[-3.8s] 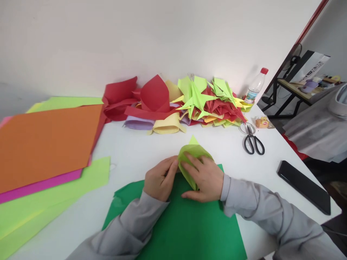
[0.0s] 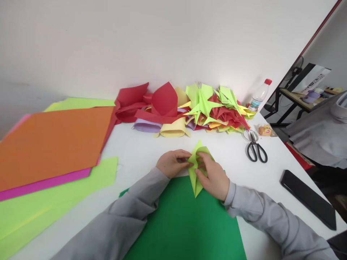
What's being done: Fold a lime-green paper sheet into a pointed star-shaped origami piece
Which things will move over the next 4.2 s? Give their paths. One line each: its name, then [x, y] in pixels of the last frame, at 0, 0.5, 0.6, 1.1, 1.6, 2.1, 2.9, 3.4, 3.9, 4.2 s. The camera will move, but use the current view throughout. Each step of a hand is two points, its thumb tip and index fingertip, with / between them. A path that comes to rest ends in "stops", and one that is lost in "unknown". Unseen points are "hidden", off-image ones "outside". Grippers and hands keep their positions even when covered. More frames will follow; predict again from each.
left hand: [193, 164]/[194, 159] [193, 163]/[194, 159] [193, 163]/[194, 159] [192, 163]/[194, 160] [191, 164]/[192, 159] [190, 162]/[192, 163] [189, 162]/[191, 164] [190, 165]/[195, 156] [194, 169]/[196, 158] [197, 171]/[197, 158]
right hand: [197, 171]/[195, 155] [196, 161]/[204, 145] [194, 159]/[204, 145] [192, 158]/[195, 156] [194, 156]/[196, 155] [190, 159]/[194, 157] [192, 157]/[196, 153] [201, 180]/[203, 164] [187, 168]/[193, 165] [191, 160]/[199, 161]

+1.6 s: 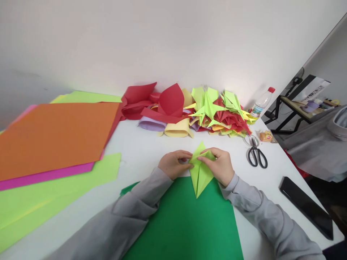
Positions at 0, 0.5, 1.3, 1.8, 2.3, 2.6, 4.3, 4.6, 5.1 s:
lime-green folded origami paper: [201, 168] [200, 169] [202, 169] [203, 168] [202, 165] [204, 164] [207, 169] [207, 171] [208, 177]
left hand: [193, 165]/[194, 160] [192, 163]/[193, 164] [192, 163]/[193, 165] [192, 166]/[197, 158] [196, 171]/[198, 160] [198, 172]/[199, 159] unknown
right hand: [197, 157]/[199, 156] [193, 160]/[197, 159] [196, 158]/[199, 155] [204, 181]/[206, 166] [190, 169]/[195, 166] [194, 161]/[202, 163] [202, 185]/[200, 181] [201, 188]/[204, 186] [231, 166]/[224, 170]

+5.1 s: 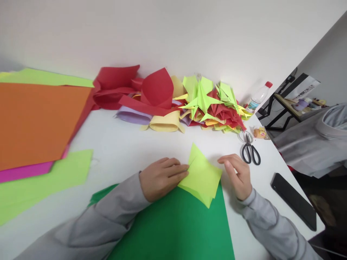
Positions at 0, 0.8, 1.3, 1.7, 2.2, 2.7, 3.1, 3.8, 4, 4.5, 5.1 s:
lime-green folded origami paper: [200, 176] [203, 176] [201, 168] [199, 166] [199, 166] [200, 165] [201, 164] [202, 166] stops
left hand: [179, 178]/[191, 176] [190, 196]/[199, 175] [189, 171]/[195, 169] [187, 171]/[191, 169] [186, 172]/[189, 169] [181, 170]/[186, 172] [183, 188]/[188, 172] [185, 194]/[191, 171] [187, 195]/[193, 173] [192, 198]/[196, 175] [196, 198]/[196, 180]
right hand: [226, 166]/[217, 169] [224, 169]/[218, 173] [196, 196]/[193, 185] [195, 183]/[188, 173] [193, 183]/[187, 173] [195, 182]/[188, 171] [196, 183]/[189, 172] [194, 184]/[189, 174] [190, 189]/[191, 179] [191, 189]/[192, 184] [205, 185]/[193, 175]

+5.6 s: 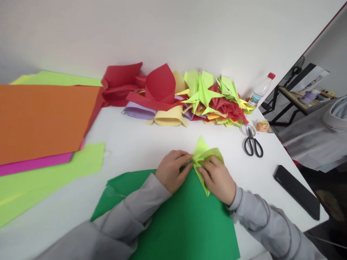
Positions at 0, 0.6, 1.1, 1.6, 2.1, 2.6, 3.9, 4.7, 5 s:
left hand: [190, 163]/[194, 158] [189, 160]/[197, 160] [194, 161]/[197, 160] [193, 161]/[197, 158] [193, 161]/[197, 156] [195, 160]/[194, 158] [192, 163]/[190, 164] [191, 161]/[192, 166] [192, 161]/[194, 165]
right hand: [199, 168]/[197, 168] [197, 165]/[195, 171] [196, 172]/[201, 179] [202, 175]/[203, 169] [200, 181]/[199, 176] [196, 181]/[197, 178] [196, 186]/[194, 183] stops

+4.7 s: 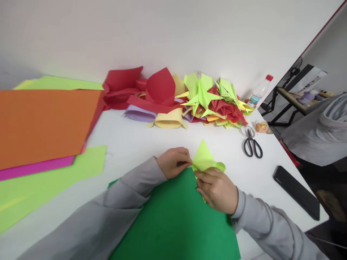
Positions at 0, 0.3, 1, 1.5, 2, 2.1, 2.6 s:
left hand: [191, 162]/[193, 167] [192, 162]/[194, 166] [190, 163]/[192, 168] [195, 165]/[191, 170] [197, 165]/[195, 170] [197, 166]/[197, 170] [200, 167]/[199, 173]

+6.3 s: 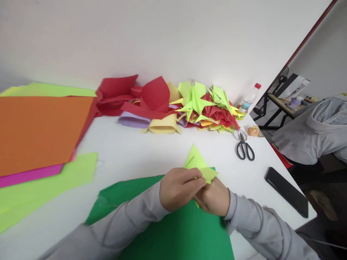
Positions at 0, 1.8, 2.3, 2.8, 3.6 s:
right hand: [190, 193]/[194, 196] [192, 192]/[187, 188] [193, 193]/[186, 190] [190, 194]/[191, 196] [189, 196]/[192, 198]

